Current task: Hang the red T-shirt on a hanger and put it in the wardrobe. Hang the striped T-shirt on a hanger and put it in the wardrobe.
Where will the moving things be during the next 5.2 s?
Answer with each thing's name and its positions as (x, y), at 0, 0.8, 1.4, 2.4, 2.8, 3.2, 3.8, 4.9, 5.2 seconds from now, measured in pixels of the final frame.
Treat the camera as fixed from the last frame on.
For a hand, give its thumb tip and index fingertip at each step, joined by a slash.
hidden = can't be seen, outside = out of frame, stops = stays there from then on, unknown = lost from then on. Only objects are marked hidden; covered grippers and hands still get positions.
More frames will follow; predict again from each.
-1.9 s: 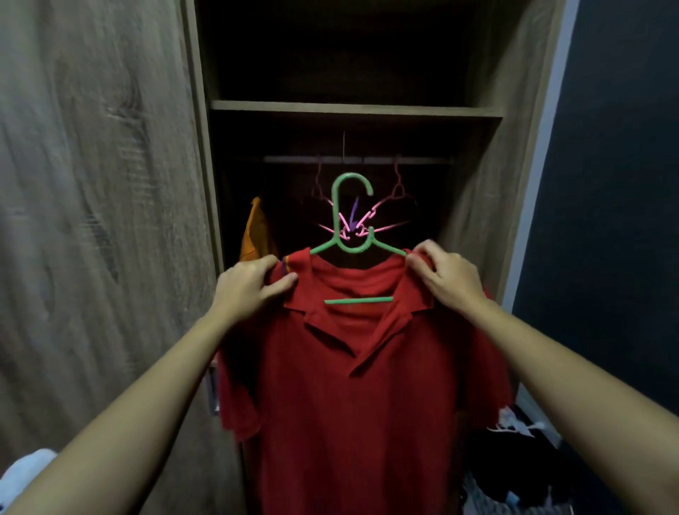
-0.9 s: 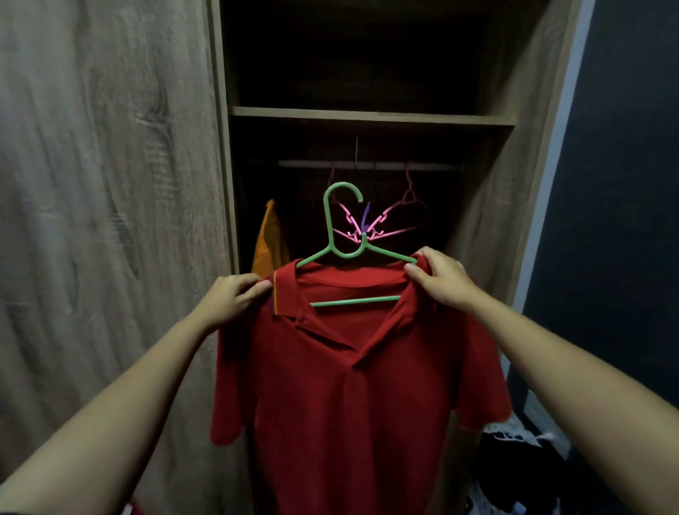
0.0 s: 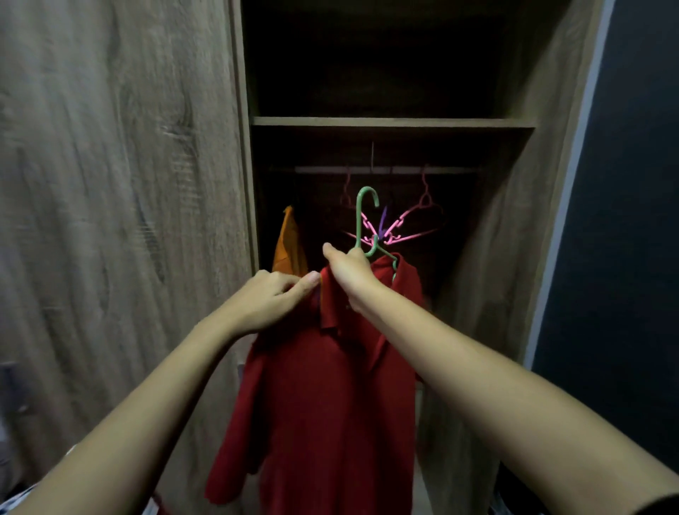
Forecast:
plain red collared T-shirt: (334, 398) (348, 307) (342, 281) (332, 300) stops
green plastic hanger: (369, 251) (336, 214) (323, 179) (326, 192) stops
white and navy striped T-shirt: (80, 454) (80, 454) (80, 454) (80, 454) (80, 454) (80, 454) outside outside outside
left hand: (321, 273)/(309, 303) (282, 229)/(274, 211) (291, 225)/(289, 231) (270, 247)/(262, 260) (45, 416)/(30, 436) outside outside outside (35, 353)/(2, 367)
right hand: (326, 243)/(336, 254) (342, 217)/(341, 219) (323, 193)/(325, 190) (295, 214)/(288, 212) (153, 339)/(148, 341) (34, 447)/(43, 447) (2, 458)/outside outside/(1, 354) (80, 272)/(74, 272)

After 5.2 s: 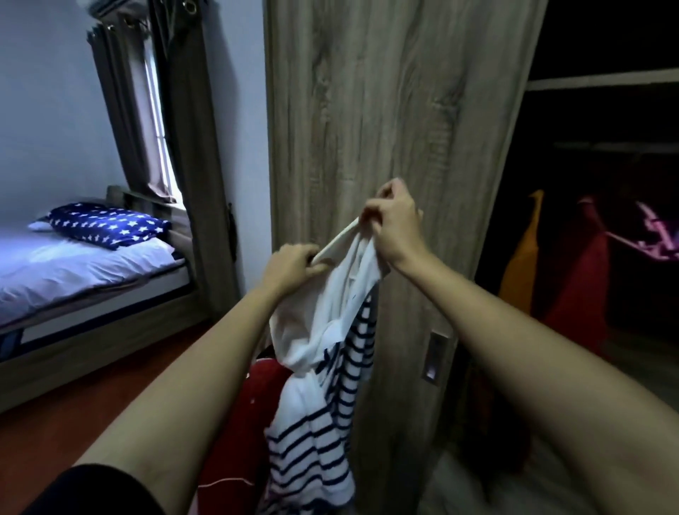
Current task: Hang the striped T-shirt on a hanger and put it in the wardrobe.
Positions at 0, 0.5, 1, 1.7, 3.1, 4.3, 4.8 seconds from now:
white and navy striped T-shirt: (324, 382) (449, 386) (581, 432) (563, 428) outside (674, 453) (651, 476)
pink plastic hanger: (649, 228) (649, 228) (649, 228) (649, 228) (657, 217) (614, 253) (533, 305)
left hand: (328, 268)/(313, 270) (391, 275)/(397, 267) (472, 273)/(480, 264) (512, 296)/(516, 277) (661, 192)/(636, 205) (582, 253)/(568, 259) (465, 296)/(463, 301)
right hand: (372, 217)/(367, 217) (567, 270)/(582, 263) outside outside outside outside outside

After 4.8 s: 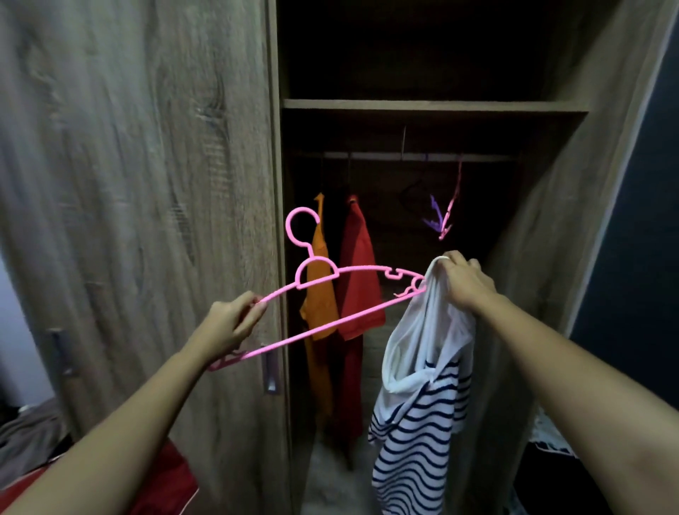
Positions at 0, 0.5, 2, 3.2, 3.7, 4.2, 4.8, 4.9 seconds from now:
white and navy striped T-shirt: (422, 393) (419, 400) (437, 412) (421, 400) (434, 409) (434, 398) (404, 390) (402, 390)
pink plastic hanger: (320, 297) (378, 306) (451, 292) (441, 260) (445, 262) (469, 233) (434, 257) (435, 257)
left hand: (262, 307)/(260, 313) (329, 318)/(325, 314) (373, 268)/(369, 269) (346, 253)/(342, 270) (351, 274)/(335, 275) (298, 359)/(286, 345) (372, 279)/(361, 278) (382, 277)/(367, 275)
right hand: (447, 279)/(436, 260) (402, 282)/(384, 257) (468, 278)/(493, 285) (527, 261)/(537, 280) (525, 256)/(534, 272) (562, 230)/(569, 246) (489, 244)/(497, 237) (450, 240)/(451, 256)

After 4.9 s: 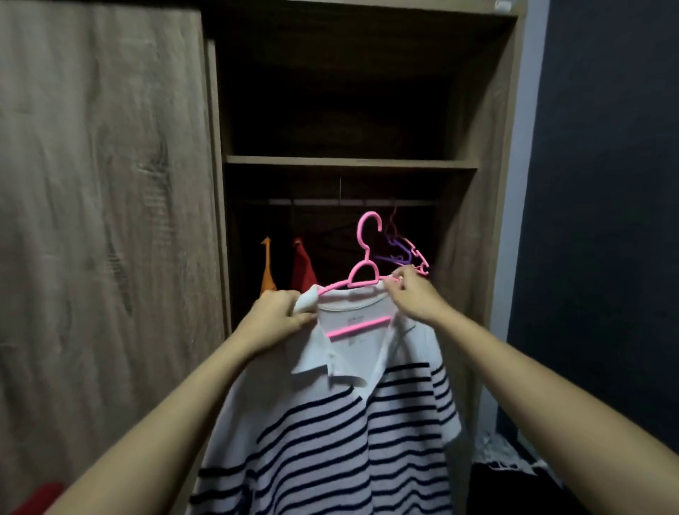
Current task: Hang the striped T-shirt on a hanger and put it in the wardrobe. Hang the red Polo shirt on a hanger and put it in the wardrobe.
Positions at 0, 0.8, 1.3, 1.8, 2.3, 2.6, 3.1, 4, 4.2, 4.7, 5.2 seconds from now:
plain red collared T-shirt: (303, 268) (303, 268) (323, 282) (330, 268) (317, 272) stops
white and navy striped T-shirt: (345, 419) (367, 347) (347, 300) (334, 299) (340, 305) (335, 347) stops
pink plastic hanger: (362, 291) (352, 247) (328, 224) (316, 227) stops
red polo shirt with gold logo: (40, 499) (40, 499) (40, 499) (40, 499) (40, 499) (40, 499) (40, 499) outside outside outside outside
left hand: (318, 312)/(305, 312) (313, 266)/(300, 252) (296, 261)/(287, 238) (310, 262)/(298, 238) (300, 250)/(288, 233) (237, 278)/(232, 265) outside outside outside outside outside
right hand: (375, 276)/(380, 289) (344, 262)/(348, 261) (324, 229)/(328, 235) (314, 239)/(317, 242) (323, 223)/(323, 216) (275, 260)/(266, 250) (47, 445)/(39, 440) outside outside outside outside

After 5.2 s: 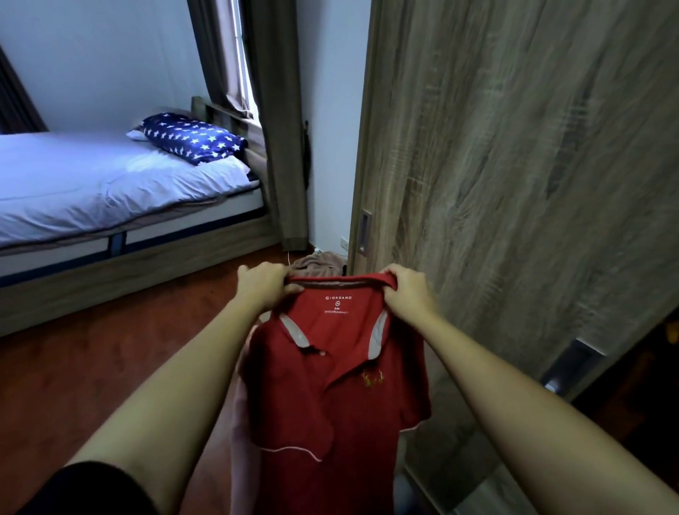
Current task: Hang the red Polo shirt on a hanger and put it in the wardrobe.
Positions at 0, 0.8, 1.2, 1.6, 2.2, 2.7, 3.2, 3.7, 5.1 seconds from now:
red polo shirt with gold logo: (334, 398) outside hidden hidden outside hidden hidden hidden outside
left hand: (300, 285)/(292, 282) (401, 286)/(379, 315) outside/(651, 362) outside unknown
right hand: (389, 289)/(382, 277) (595, 285)/(546, 271) outside unknown

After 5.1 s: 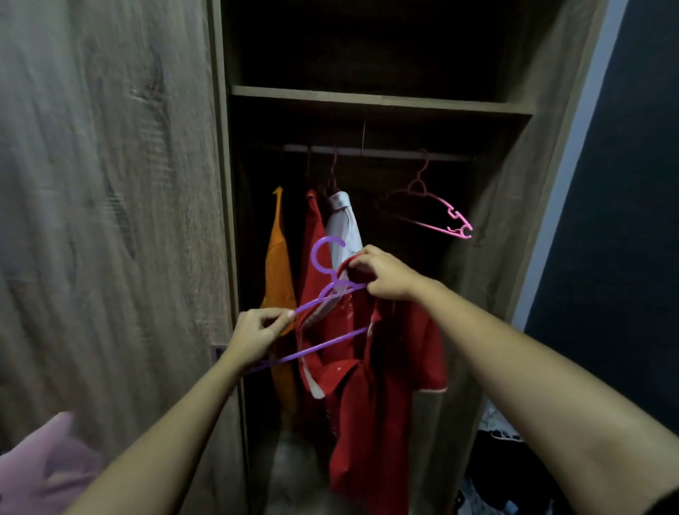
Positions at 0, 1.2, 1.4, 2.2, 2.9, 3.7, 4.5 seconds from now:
red polo shirt with gold logo: (373, 382) (421, 390) (419, 404) (380, 374) (372, 373) (369, 374) (381, 382)
purple plastic hanger: (331, 303) (401, 256) (420, 290) (397, 255) (381, 259) (381, 251) (385, 262)
left hand: (295, 314)/(295, 316) (355, 335)/(354, 322) (317, 329)/(328, 328) (362, 264)/(345, 237) (334, 257)/(333, 250) (327, 261)/(324, 246) (290, 281)/(300, 260)
right hand: (370, 287)/(348, 271) (430, 239)/(445, 250) (449, 269)/(455, 275) (416, 235)/(421, 241) (460, 281)/(461, 270) (437, 252)/(436, 259) (433, 254)/(443, 266)

